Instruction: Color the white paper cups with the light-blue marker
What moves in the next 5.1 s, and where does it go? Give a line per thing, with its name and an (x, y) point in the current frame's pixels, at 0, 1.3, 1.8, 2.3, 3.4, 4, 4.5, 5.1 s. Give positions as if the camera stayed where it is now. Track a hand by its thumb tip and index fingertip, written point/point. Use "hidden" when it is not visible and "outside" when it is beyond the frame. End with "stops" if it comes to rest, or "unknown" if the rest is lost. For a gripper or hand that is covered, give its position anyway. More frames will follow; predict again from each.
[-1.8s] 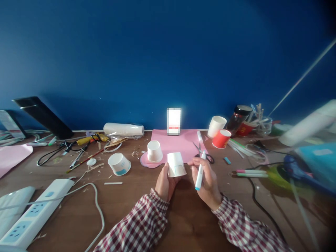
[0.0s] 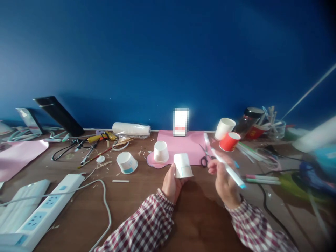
light-blue marker with white barrel: (229, 170) (210, 181) (236, 160) (210, 180) (210, 179) (213, 177) (212, 178) (209, 180)
left hand: (176, 161)/(181, 161) (177, 160)/(186, 168) (175, 159)/(182, 160) (176, 161)/(185, 169) (178, 161)/(186, 166) (176, 160)/(185, 165) (174, 159)/(185, 164) (177, 162)/(186, 168)
right hand: (219, 162)/(214, 154) (196, 177)/(195, 176) (221, 154)/(220, 152) (197, 176)/(195, 175) (196, 176)/(194, 177) (199, 175)/(198, 176) (199, 175)/(197, 177) (196, 176)/(194, 176)

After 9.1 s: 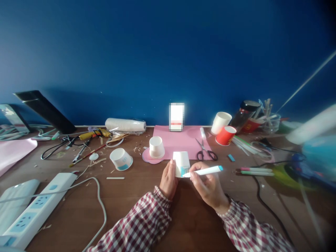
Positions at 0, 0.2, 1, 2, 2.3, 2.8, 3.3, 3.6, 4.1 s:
right hand: (191, 172)/(191, 176) (196, 168)/(194, 170) (192, 170)/(191, 171) (193, 168)/(191, 169) (193, 169)/(191, 171) (194, 167)/(193, 169) stops

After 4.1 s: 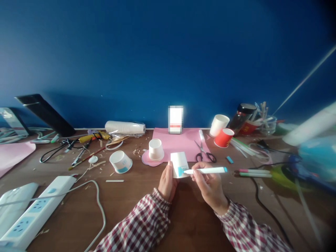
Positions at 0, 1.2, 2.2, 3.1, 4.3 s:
white paper cup: (180, 165) (178, 165) (179, 158) (175, 156) (180, 158)
light-blue marker with white barrel: (206, 171) (205, 170) (203, 157) (204, 160) (202, 163)
left hand: (172, 159)/(182, 164) (170, 158)/(180, 161) (172, 152)/(182, 154) (169, 152)/(177, 151) (174, 153)/(183, 157)
right hand: (194, 168)/(193, 172) (194, 168)/(192, 171) (191, 156)/(191, 160) (195, 157)/(194, 161) (191, 162)/(191, 165)

